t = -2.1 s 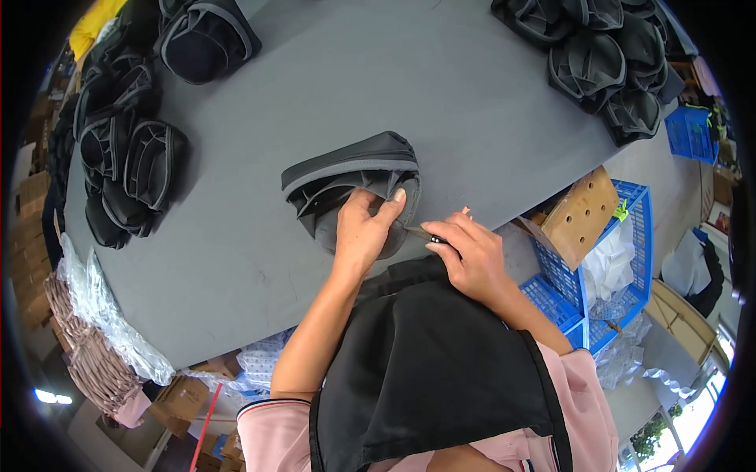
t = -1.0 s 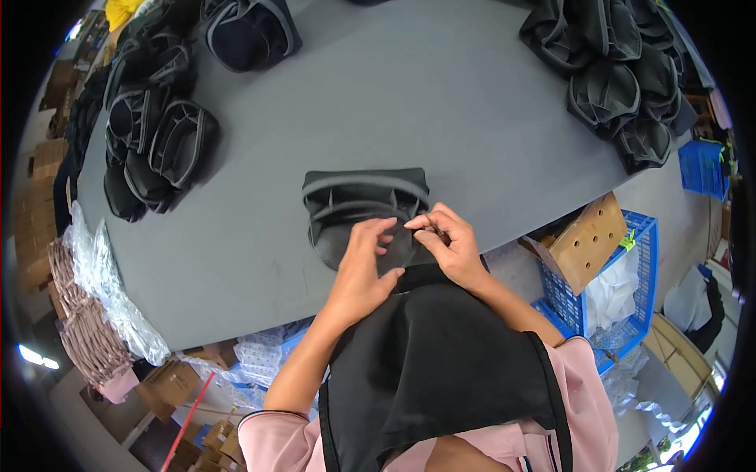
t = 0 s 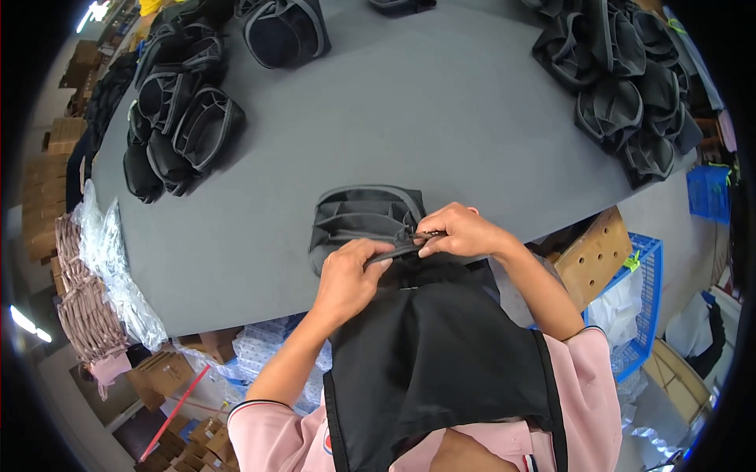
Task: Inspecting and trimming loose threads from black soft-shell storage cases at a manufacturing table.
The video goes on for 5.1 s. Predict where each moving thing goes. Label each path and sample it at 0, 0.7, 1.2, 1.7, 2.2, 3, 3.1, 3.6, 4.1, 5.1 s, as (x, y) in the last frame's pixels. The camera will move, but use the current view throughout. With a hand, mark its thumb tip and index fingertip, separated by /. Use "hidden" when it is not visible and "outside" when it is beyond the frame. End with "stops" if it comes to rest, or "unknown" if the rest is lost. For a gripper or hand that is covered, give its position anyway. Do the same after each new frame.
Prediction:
black soft case with gray trim: (366, 227) (391, 228) (387, 229) (389, 246) (393, 247) (378, 212) (374, 205) (371, 233) (370, 236) (364, 237)
black thread snips with orange loop: (430, 235) (455, 255) (446, 259) (460, 256) (454, 261) (459, 236) (433, 225) (423, 185) (438, 224) (425, 223)
left hand: (385, 265)/(388, 250) (424, 267)/(419, 250) (420, 271)/(415, 256) (414, 263)/(397, 271) (418, 266)/(390, 276) (357, 167)/(372, 167) (354, 150)/(370, 148) (409, 205)/(391, 208) (400, 208)/(390, 205) (416, 251)/(389, 237)
right hand: (423, 250)/(424, 238) (457, 264)/(459, 246) (452, 265)/(452, 250) (459, 264)/(454, 249) (456, 267)/(456, 252) (434, 249)/(450, 223) (414, 230)/(438, 207) (410, 193)/(405, 196) (441, 230)/(442, 213) (412, 238)/(422, 234)

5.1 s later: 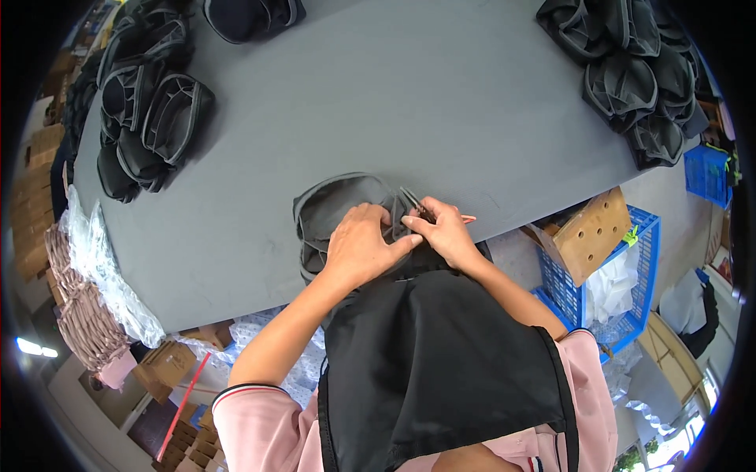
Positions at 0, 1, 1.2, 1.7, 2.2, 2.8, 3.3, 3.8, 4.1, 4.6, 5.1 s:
black soft case with gray trim: (352, 224) (345, 236) (346, 240) (345, 240) (346, 238) (347, 239) (352, 227) (361, 220) (368, 211) (379, 209) (380, 217)
black thread snips with orange loop: (417, 205) (401, 198) (402, 195) (407, 195) (410, 217) (401, 221) (442, 174) (417, 162) (420, 148) (495, 231) (453, 241)
left hand: (410, 238)/(379, 223) (376, 216)/(365, 216) (372, 217)/(363, 218) (377, 216)/(365, 222) (382, 210)/(373, 217) (383, 212)/(374, 216) (402, 219)/(384, 215) (419, 240)/(398, 229) (419, 241)/(411, 229) (423, 244)/(417, 226) (423, 248)/(411, 231)
right hand: (404, 222)/(415, 217) (392, 214)/(395, 216) (390, 212)/(393, 212) (393, 218)/(392, 216) (417, 222)/(413, 208) (423, 229)/(410, 217) (421, 176)/(425, 167) (413, 196)/(412, 174) (412, 183)/(412, 165) (481, 235)/(493, 213) (455, 249)/(461, 233)

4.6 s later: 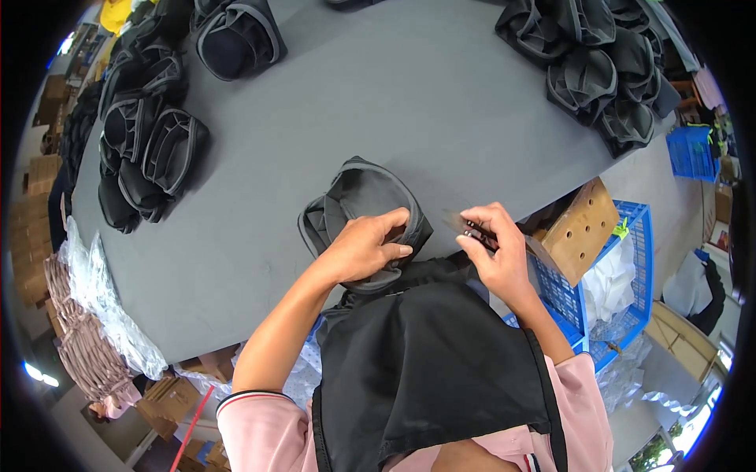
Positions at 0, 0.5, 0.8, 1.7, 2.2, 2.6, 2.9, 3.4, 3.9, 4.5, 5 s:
black soft case with gray trim: (364, 222) (365, 229) (393, 253) (422, 243) (417, 244) (419, 244) (419, 245) (418, 245) (417, 245) (418, 246) (411, 245)
black thread snips with orange loop: (472, 230) (433, 243) (449, 243) (506, 231) (471, 227) (479, 220) (475, 222) (472, 225) (466, 263) (464, 269) (459, 265)
left hand: (407, 252)/(401, 235) (407, 255)/(395, 240) (417, 246)/(409, 236) (459, 236)/(438, 227) (450, 241)/(443, 228) (455, 244)/(438, 229) (454, 245)/(438, 231) (451, 240)/(432, 231) (437, 222)/(437, 226) (435, 216)/(424, 233) (403, 208)/(414, 214)
right hand: (460, 235)/(468, 214) (436, 251)/(439, 234) (454, 249)/(458, 235) (487, 243)/(495, 228) (484, 232)/(481, 218) (493, 227)/(490, 209) (487, 230)/(483, 213) (479, 236)/(477, 218) (467, 273)/(471, 253) (462, 274)/(466, 259) (459, 274)/(461, 257)

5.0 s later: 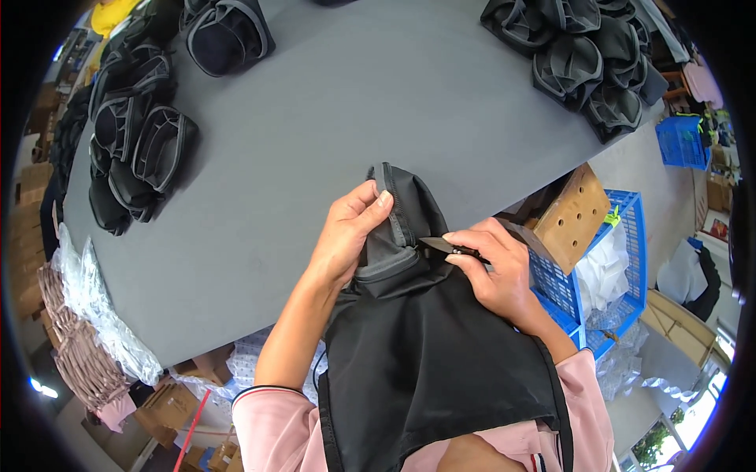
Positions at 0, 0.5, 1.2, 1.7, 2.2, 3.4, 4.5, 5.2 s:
black soft case with gray trim: (399, 229) (408, 211) (257, 201) (162, 244) stops
black soft case with gray trim: outside outside outside outside outside (302, 209) (295, 239) (279, 260)
black thread snips with orange loop: (449, 248) (428, 245) (500, 208) (404, 48) hidden (394, 166) (396, 193) (370, 210)
left hand: (389, 192)/(401, 198) (378, 190)/(383, 205) (175, 215)/(204, 226) (188, 168)/(167, 158) (301, 63)/(300, 45) (378, 223)/(350, 218) (389, 245)/(362, 230) (367, 257)/(343, 254)
right hand: (450, 257)/(451, 238) (446, 253)/(444, 237) (468, 196)/(461, 199) (382, 45)/(380, 56) outside (373, 180)/(382, 181) (382, 213)/(394, 213) (362, 236)/(376, 242)

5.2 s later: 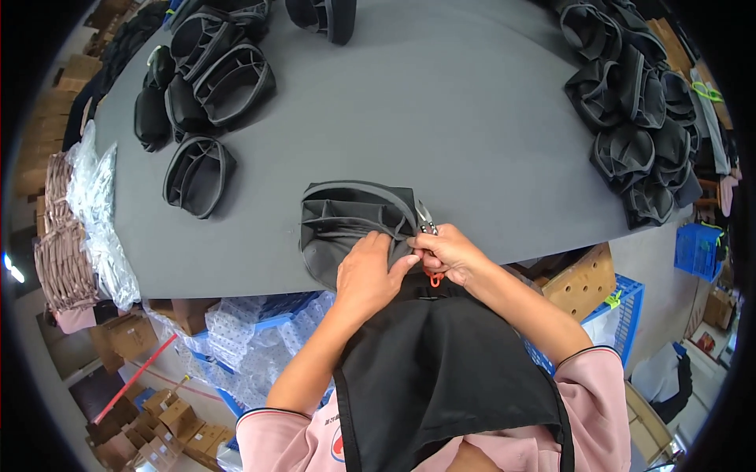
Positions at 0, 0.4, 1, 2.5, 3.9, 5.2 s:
black soft case with gray trim: (358, 232) (359, 214) (367, 217) (373, 196) (361, 191) (372, 220)
black thread snips with orange loop: (426, 219) (438, 214) (448, 230) (447, 217) (416, 198) (433, 222)
left hand: (410, 261)/(387, 251) (396, 229)/(380, 236) (413, 238)/(389, 245) (401, 255)/(399, 209) (379, 227)/(368, 219) (400, 229)/(402, 241)
right hand: (410, 241)/(421, 250) (416, 228)/(417, 220) (449, 235)/(449, 223) (428, 228)/(431, 207) (407, 204)/(407, 194) (416, 235)/(422, 218)

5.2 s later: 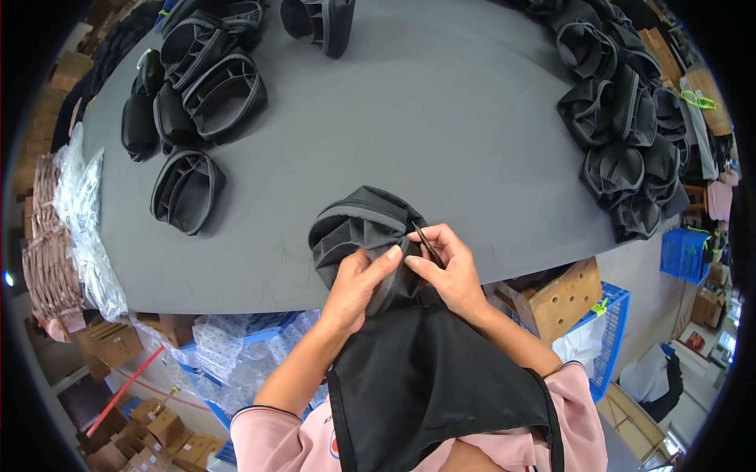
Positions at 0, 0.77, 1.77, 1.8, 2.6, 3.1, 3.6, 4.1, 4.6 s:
black soft case with gray trim: (367, 244) (382, 260) (380, 263) (385, 263) (379, 204) (385, 230) (379, 251) (381, 252) (385, 252)
black thread snips with orange loop: (428, 245) (442, 272) (446, 216) (443, 213) (437, 144) (474, 216) (438, 238) (440, 241) (431, 238)
left hand: (394, 253)/(396, 263) (402, 267)/(413, 274) (419, 272)/(419, 267) (415, 267)/(418, 265) (411, 226)/(410, 203) (409, 192)/(403, 204) (408, 219)/(398, 230) (410, 215)/(401, 227) (417, 217)/(408, 226)
right hand: (411, 258)/(416, 241) (439, 280)/(438, 263) (432, 224)/(422, 219) (428, 222)/(419, 217) (422, 169)/(421, 150) (453, 207)/(456, 202) (419, 244)/(426, 238) (435, 248)/(435, 236) (440, 247)/(439, 232)

